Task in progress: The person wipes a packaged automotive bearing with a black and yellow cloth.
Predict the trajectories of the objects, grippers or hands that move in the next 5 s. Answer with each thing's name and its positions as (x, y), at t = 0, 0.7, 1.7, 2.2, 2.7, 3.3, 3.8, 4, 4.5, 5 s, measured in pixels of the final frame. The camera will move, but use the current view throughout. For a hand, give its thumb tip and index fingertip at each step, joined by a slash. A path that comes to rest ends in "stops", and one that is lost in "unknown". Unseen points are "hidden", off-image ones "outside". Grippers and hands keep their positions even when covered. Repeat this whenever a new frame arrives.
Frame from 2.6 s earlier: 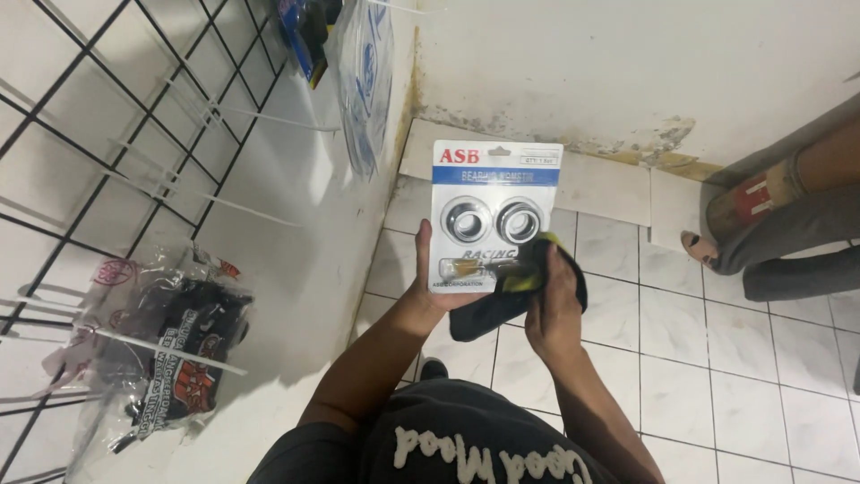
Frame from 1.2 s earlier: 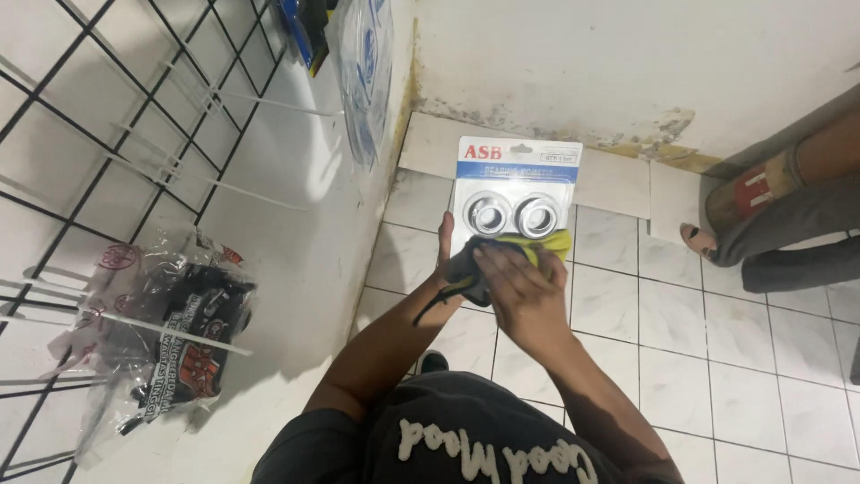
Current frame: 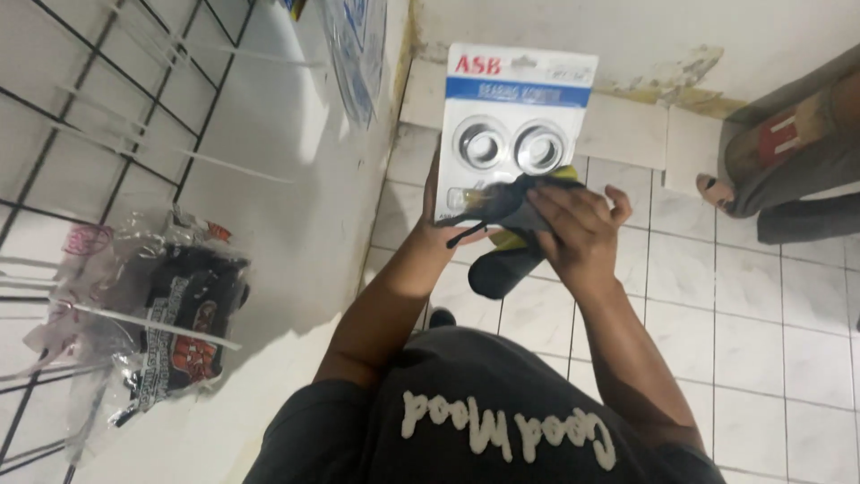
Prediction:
ASB bearing blister pack: (512, 142) (531, 156) (519, 166) (533, 160) (534, 161) (547, 171) (542, 172) (544, 176) (532, 172) (526, 169)
black and yellow cloth: (517, 226) (527, 230) (534, 245) (525, 230) (535, 228) (537, 234) (530, 233) (529, 239) (515, 238) (511, 238)
left hand: (439, 136)/(498, 129) (488, 176)/(515, 186) (477, 183)/(518, 189) (498, 189)/(531, 196) (475, 174)/(517, 187) (479, 178)/(540, 184) (477, 179)/(532, 190) (472, 185)/(524, 184) (504, 205)/(539, 198) (481, 225)/(515, 192)
right hand: (536, 232)/(531, 199) (472, 236)/(457, 216) (500, 246)/(485, 230) (495, 243)/(484, 214) (477, 239)/(482, 214) (482, 231)/(492, 213) (481, 235)/(484, 214) (478, 244)/(485, 221) (487, 232)/(497, 221) (497, 251)/(492, 225)

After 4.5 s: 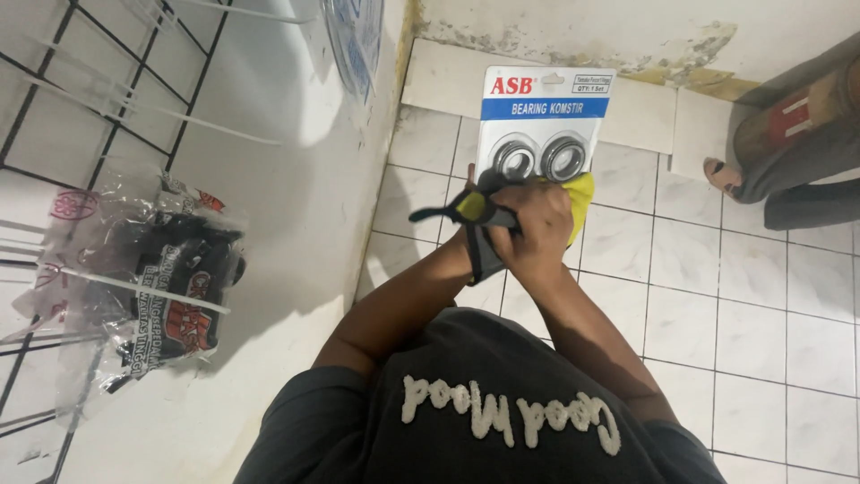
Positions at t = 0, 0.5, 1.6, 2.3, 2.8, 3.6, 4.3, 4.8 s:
ASB bearing blister pack: (540, 151) (534, 146) (557, 156) (546, 149) (545, 149) (548, 155) stops
black and yellow cloth: (521, 215) (518, 215) (539, 224) (530, 220) (526, 222) (520, 228) (521, 227) (527, 228)
left hand: (510, 184)/(547, 178) (486, 204)/(522, 171) (489, 160)/(535, 153) (477, 159)/(531, 156) (475, 154)/(529, 146) (491, 154)/(530, 157) (482, 158)/(539, 154) (481, 153)/(533, 153)
right hand: (493, 209)/(503, 198) (502, 228)/(498, 201) (483, 234)/(476, 210) (480, 231)/(473, 205) (477, 225)/(480, 200) (503, 237)/(486, 213) (505, 240)/(504, 221) (500, 236)/(485, 213)

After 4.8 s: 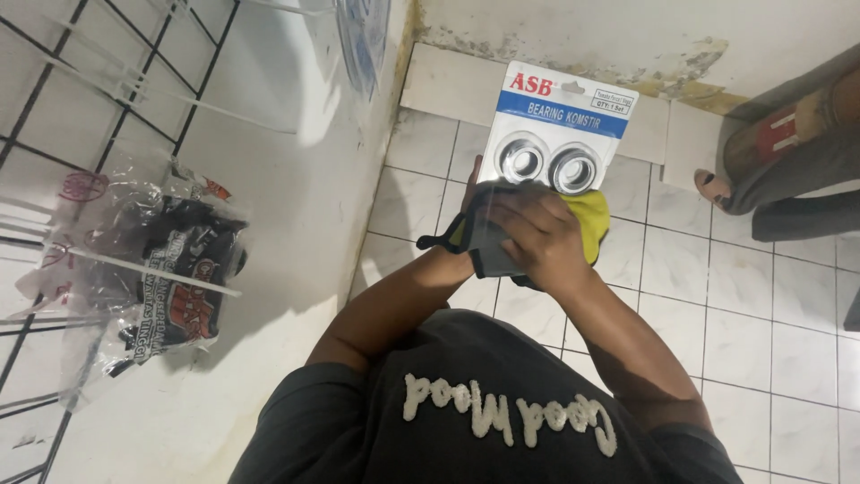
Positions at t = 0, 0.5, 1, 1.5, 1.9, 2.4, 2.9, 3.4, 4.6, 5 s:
ASB bearing blister pack: (551, 157) (534, 147) (540, 156) (543, 157) (521, 142) (534, 148) (523, 152) (536, 158) (526, 158) (535, 165)
black and yellow cloth: (527, 229) (520, 225) (524, 225) (529, 227) (531, 221) (520, 241) (529, 236) (520, 246) (553, 209) (564, 191)
left hand: (482, 155)/(534, 157) (472, 150)/(524, 153) (476, 158)/(529, 154) (496, 229)/(493, 162) (456, 154)/(513, 154) (476, 152)/(532, 151) (461, 154)/(521, 151) (471, 160)/(532, 156) (444, 164)/(514, 166) (460, 174)/(529, 179)
right hand: (500, 236)/(486, 212) (533, 234)/(522, 203) (536, 230)/(532, 205) (532, 227)/(535, 206) (550, 226)/(541, 213) (532, 229)/(538, 213) (550, 246)/(545, 229) (528, 239)/(534, 208) (566, 225)/(583, 177) (553, 205)/(601, 147)

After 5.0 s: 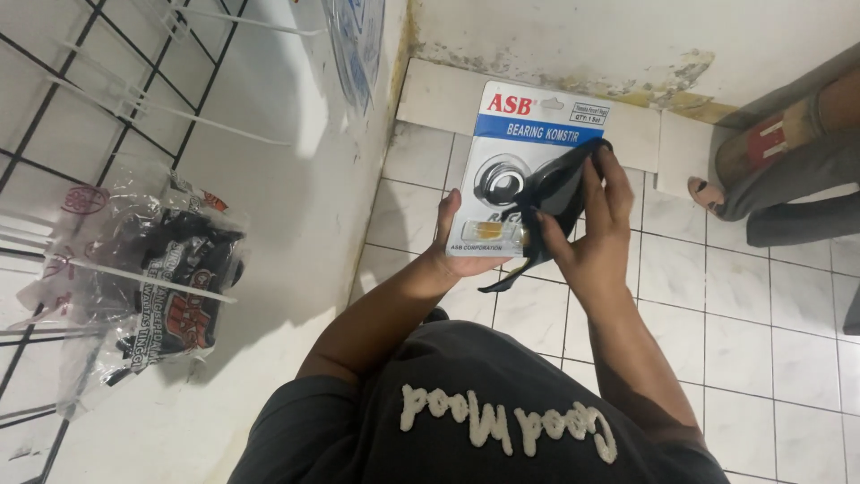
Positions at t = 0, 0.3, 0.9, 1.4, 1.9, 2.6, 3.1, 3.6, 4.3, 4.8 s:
ASB bearing blister pack: (525, 176) (528, 176) (527, 181) (528, 187) (510, 177) (514, 183) (515, 146) (519, 154) (502, 142) (499, 136)
black and yellow cloth: (554, 202) (553, 203) (545, 201) (542, 209) (540, 205) (588, 178) (553, 214) (544, 223) (516, 213) (526, 212)
left hand: (452, 186)/(519, 190) (458, 188)/(528, 189) (460, 192)/(529, 194) (460, 196)/(524, 200) (437, 180)/(504, 176) (449, 162)/(507, 173) (468, 201)/(421, 150) (482, 206)/(462, 155) (480, 186)/(494, 160) (463, 172)/(484, 155)
right hand: (544, 216)/(589, 158) (540, 217)/(574, 158) (542, 202)/(547, 183) (534, 209)/(540, 185) (543, 221)/(544, 173) (582, 170)/(593, 142) (574, 205)/(584, 196) (574, 187)/(575, 170) (540, 205)/(547, 190) (504, 226)/(503, 199)

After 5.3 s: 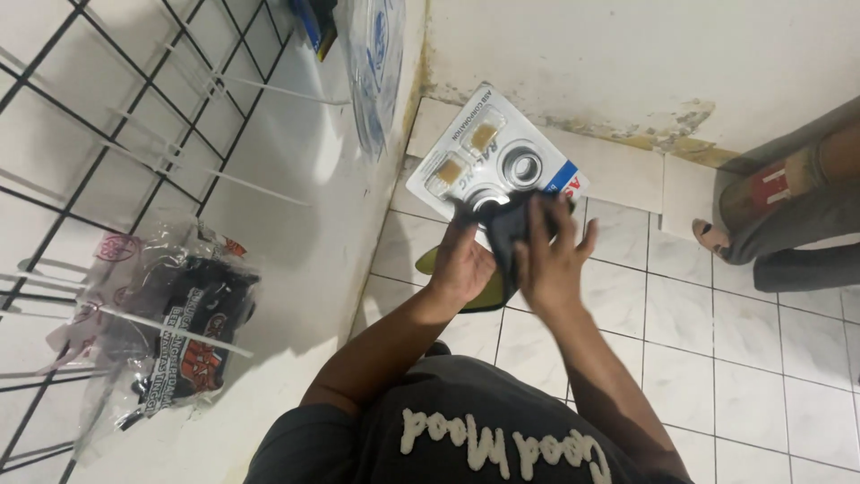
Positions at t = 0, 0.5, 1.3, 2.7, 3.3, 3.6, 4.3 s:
ASB bearing blister pack: (496, 175) (485, 181) (489, 189) (491, 196) (483, 185) (480, 188) (472, 187)
black and yellow cloth: (508, 242) (501, 254) (496, 272) (527, 229) (503, 260) (507, 246) (491, 251)
left hand: (464, 216)/(480, 200) (451, 211)/(497, 202) (445, 216)/(501, 209) (474, 230)/(506, 216) (459, 223)/(493, 214) (461, 225)/(490, 208) (455, 226)/(493, 220)
right hand: (514, 249)/(530, 205) (506, 262)/(502, 225) (508, 286)/(489, 264) (525, 238)/(548, 193) (506, 268)/(498, 240) (523, 244)/(521, 212) (486, 276)/(493, 231)

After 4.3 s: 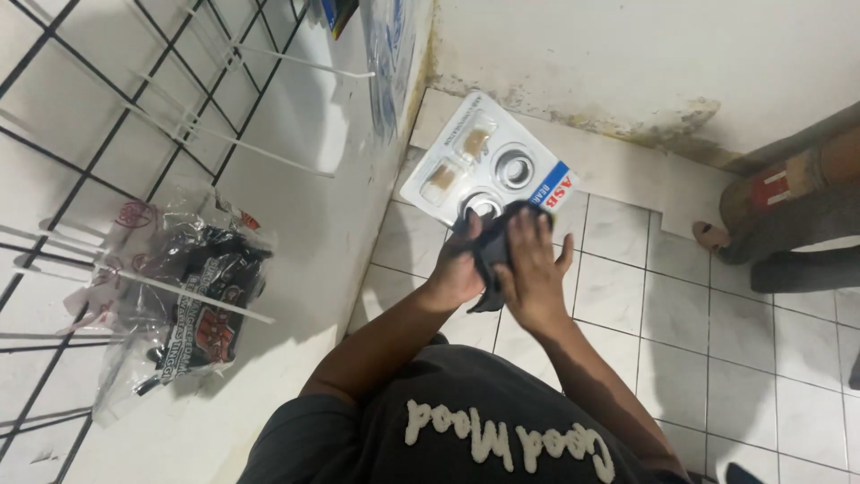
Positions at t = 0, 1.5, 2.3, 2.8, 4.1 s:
ASB bearing blister pack: (488, 180) (473, 214) (437, 216) (434, 219) (438, 223)
black and yellow cloth: (504, 245) (497, 268) (463, 269) (465, 270) (483, 232)
left hand: (469, 218)/(507, 214) (438, 236)/(421, 184) (396, 235)/(386, 189) (389, 234)/(379, 188) (399, 241)/(394, 194)
right hand: (497, 269)/(507, 225) (526, 235)/(520, 231) (482, 250)/(483, 239) (481, 246)/(482, 240) (502, 194)/(497, 179)

